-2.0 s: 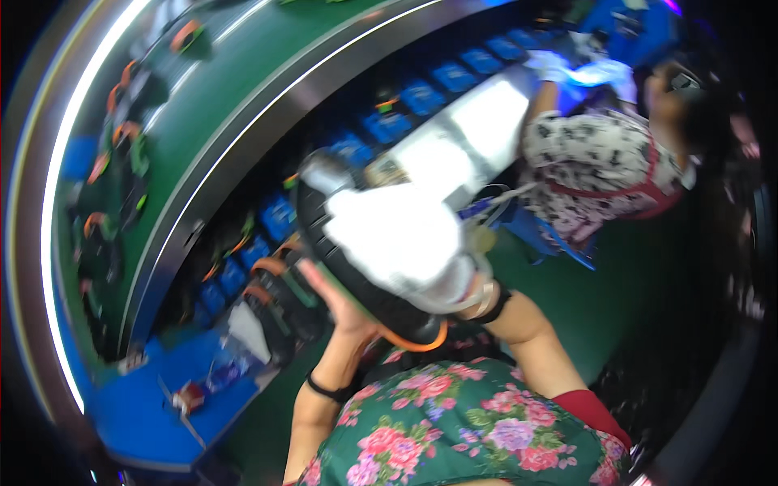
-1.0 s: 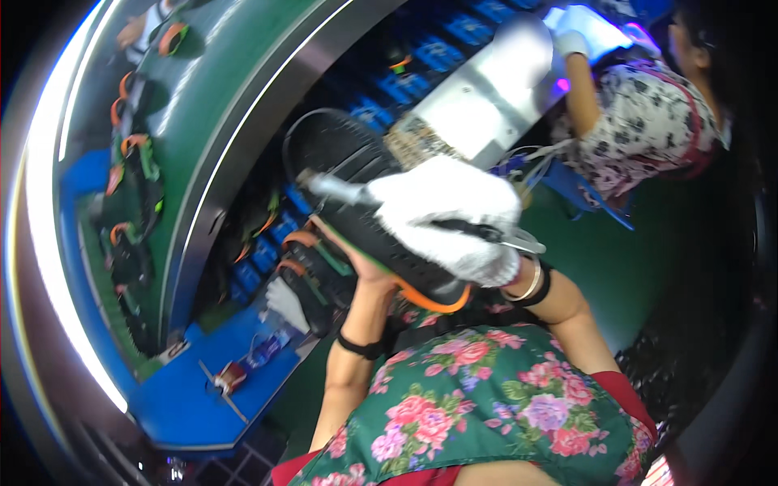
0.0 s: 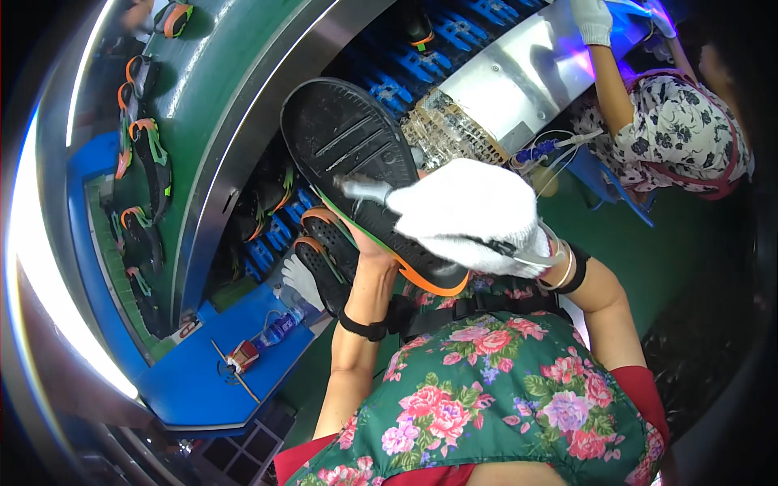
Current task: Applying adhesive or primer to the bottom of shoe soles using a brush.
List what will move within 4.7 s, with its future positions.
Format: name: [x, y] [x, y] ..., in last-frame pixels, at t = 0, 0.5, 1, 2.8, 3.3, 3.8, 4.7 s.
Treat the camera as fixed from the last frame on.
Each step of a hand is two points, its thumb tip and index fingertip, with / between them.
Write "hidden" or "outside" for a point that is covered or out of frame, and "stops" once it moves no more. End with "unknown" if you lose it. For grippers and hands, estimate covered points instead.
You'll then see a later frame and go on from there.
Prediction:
glue brush with feed tube: [391, 197] [387, 230] [413, 215] [431, 212] [437, 205] [451, 204] [439, 225]
black sole with orange and green trim: [368, 185] [355, 173] [335, 167] [321, 133] [339, 125] [336, 136] [384, 131]
left hand: [322, 197]/[402, 163] [310, 180]/[404, 159] [301, 183]/[378, 149] [290, 154]/[363, 120] [299, 142]/[384, 105] [286, 156]/[381, 116] [295, 108]/[414, 89]
right hand: [424, 247]/[403, 239] [417, 262]/[399, 252] [439, 256]/[429, 244] [457, 245]/[449, 236] [464, 242]/[456, 236] [477, 237]/[471, 228] [470, 250]/[464, 246]

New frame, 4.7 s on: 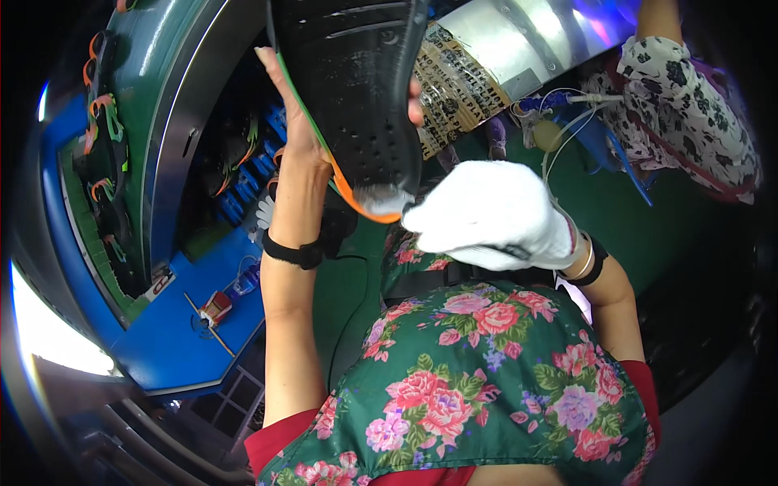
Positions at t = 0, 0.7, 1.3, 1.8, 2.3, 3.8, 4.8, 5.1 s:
glue brush with feed tube: [407, 207] [403, 215] [424, 83] [425, 89] [384, 8] [360, 94] [390, 187] [391, 170]
black sole with orange and green trim: [353, 85] [403, 91] [392, 99] [363, 90] [374, 89] [309, 54] [307, 63] [311, 56]
left hand: [244, 63]/[395, 34] [334, 25]/[435, 64] [362, 88]/[407, 77] [297, 126]/[351, 96] [320, 113]/[379, 64] [295, 74]/[367, 21] [264, 83]/[359, 12] [254, 83]/[377, 20]
right hand: [444, 241]/[434, 238] [451, 237]/[428, 233] [458, 108]/[443, 92] [451, 134]/[442, 101] [425, 95]/[385, 53] [387, 158]/[359, 135] [418, 233]/[400, 223] [429, 218]/[404, 209]

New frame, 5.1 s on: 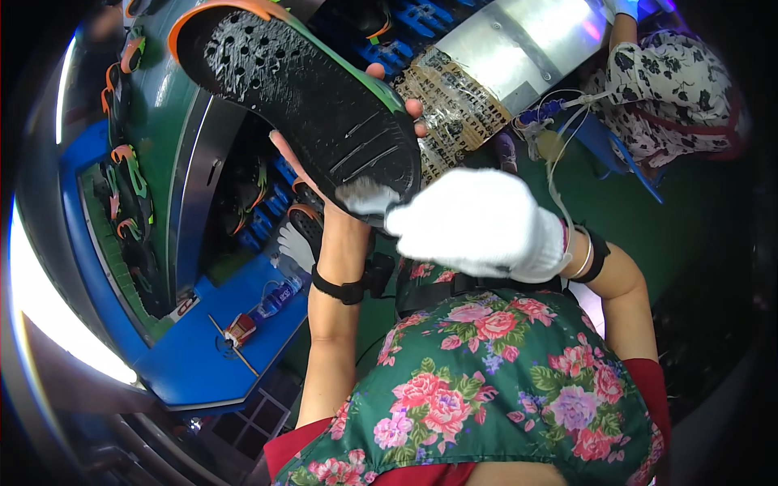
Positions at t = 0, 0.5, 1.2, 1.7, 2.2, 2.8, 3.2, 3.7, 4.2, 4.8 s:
glue brush with feed tube: [391, 209] [396, 266] [409, 204] [432, 162] [464, 143] [532, 116] [560, 107] [537, 100] [526, 109] [534, 74]
black sole with orange and green trim: [314, 107] [349, 107] [370, 94] [270, 139] [143, 103] hidden hidden hidden hidden hidden
black sole with orange and green trim: hidden hidden hidden hidden hidden hidden hidden [190, 16] [190, 25] outside
left hand: [266, 134]/[369, 67] [267, 126]/[393, 79] [309, 114]/[383, 88] [216, 208]/[304, 107] [148, 161]/[173, 107] unknown
right hand: [429, 249]/[404, 243] [440, 275]/[418, 274] [439, 219]/[434, 212] [460, 169]/[456, 161] [480, 148]/[468, 131] [547, 126]/[542, 112] [575, 115]/[569, 104] [550, 108]/[544, 94] [540, 115]/[531, 100] [545, 79]/[538, 71]

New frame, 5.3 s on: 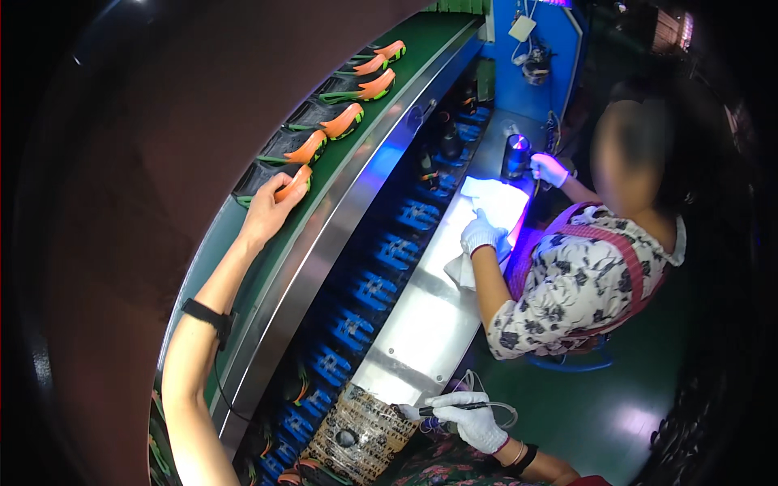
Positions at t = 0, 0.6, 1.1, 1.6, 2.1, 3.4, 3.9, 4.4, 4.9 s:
glue brush with feed tube: [430, 411] [427, 424] [376, 477] outside outside outside outside outside outside
black sole with orange and green trim: [274, 185] [206, 324] [275, 446] outside outside [335, 482] [322, 481] outside outside
left hand: [303, 185]/[296, 192] [169, 363]/[182, 353] [268, 465]/[284, 454] outside/[326, 480] outside outside/[325, 481] outside outside outside
right hand: [438, 412]/[434, 406] [441, 424]/[432, 416] [400, 470]/[383, 462] outside outside outside outside outside outside

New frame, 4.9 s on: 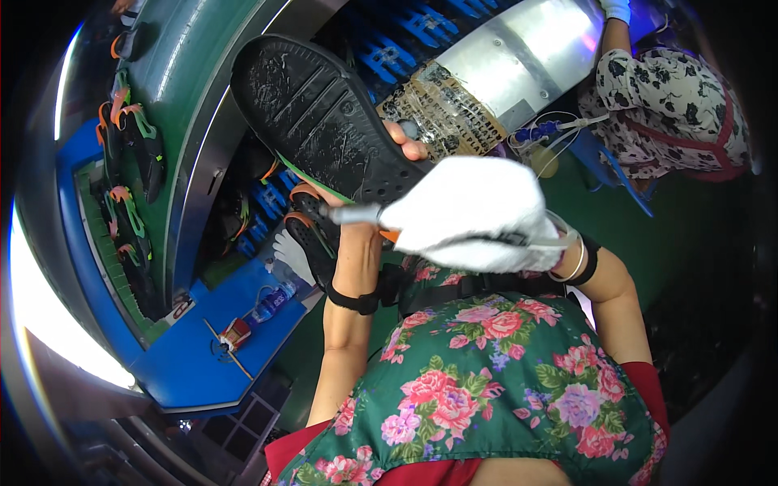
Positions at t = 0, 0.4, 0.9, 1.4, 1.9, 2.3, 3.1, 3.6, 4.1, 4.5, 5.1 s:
glue brush with feed tube: [379, 215] [394, 192] [403, 199] [419, 199] [421, 198] [425, 193] [426, 201] [435, 192] [422, 227] [418, 255] [407, 221]
black sole with orange and green trim: [334, 140] [316, 137] [312, 130] [317, 116] [312, 110] [308, 109] [329, 101] [321, 108] [343, 97] [362, 118] [406, 124]
left hand: [312, 174]/[385, 135] [263, 171]/[344, 106] [270, 154]/[355, 106] [284, 141]/[363, 102] [280, 137]/[358, 95] [271, 134]/[355, 94] [271, 128]/[372, 85] [273, 137]/[362, 91] [289, 112]/[379, 87] [274, 101]/[404, 79] [340, 75]/[422, 96]
right hand: [420, 243]/[400, 235] [432, 224]/[420, 208] [439, 234]/[426, 225] [450, 220]/[443, 205] [454, 223]/[453, 218] [457, 226]/[449, 217] [458, 237]/[447, 232] [464, 226]/[457, 215] [459, 247]/[444, 242] [460, 265]/[449, 264] [452, 249]/[438, 249]

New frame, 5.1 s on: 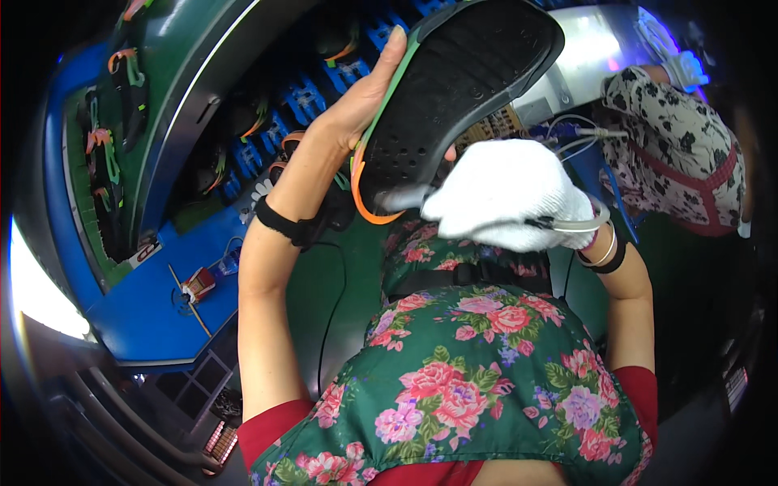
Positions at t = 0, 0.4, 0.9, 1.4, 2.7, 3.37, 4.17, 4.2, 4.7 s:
glue brush with feed tube: [428, 196] [471, 116] [458, 115] [421, 66] [408, 65] [403, 55] [420, 153] [422, 165] [430, 147]
black sole with orange and green trim: [440, 97] [417, 108] [398, 113] [393, 112] [378, 38] [334, 15] [361, 40] [358, 41] [385, 64]
left hand: [388, 28]/[461, 75] [378, 80]/[447, 98] [366, 111]/[414, 93] [343, 120]/[413, 88] [332, 67]/[431, 22] [312, 26]/outside [297, 52]/[396, 3] [298, 51]/[405, 5] [321, 54]/[438, 52]
right hand: [469, 235]/[458, 232] [499, 140]/[495, 125] [484, 148]/[478, 137] [459, 138]/[432, 102] [446, 120]/[435, 88] [436, 108]/[419, 81] [455, 180]/[448, 172] [456, 190]/[451, 182] [453, 186]/[447, 178]

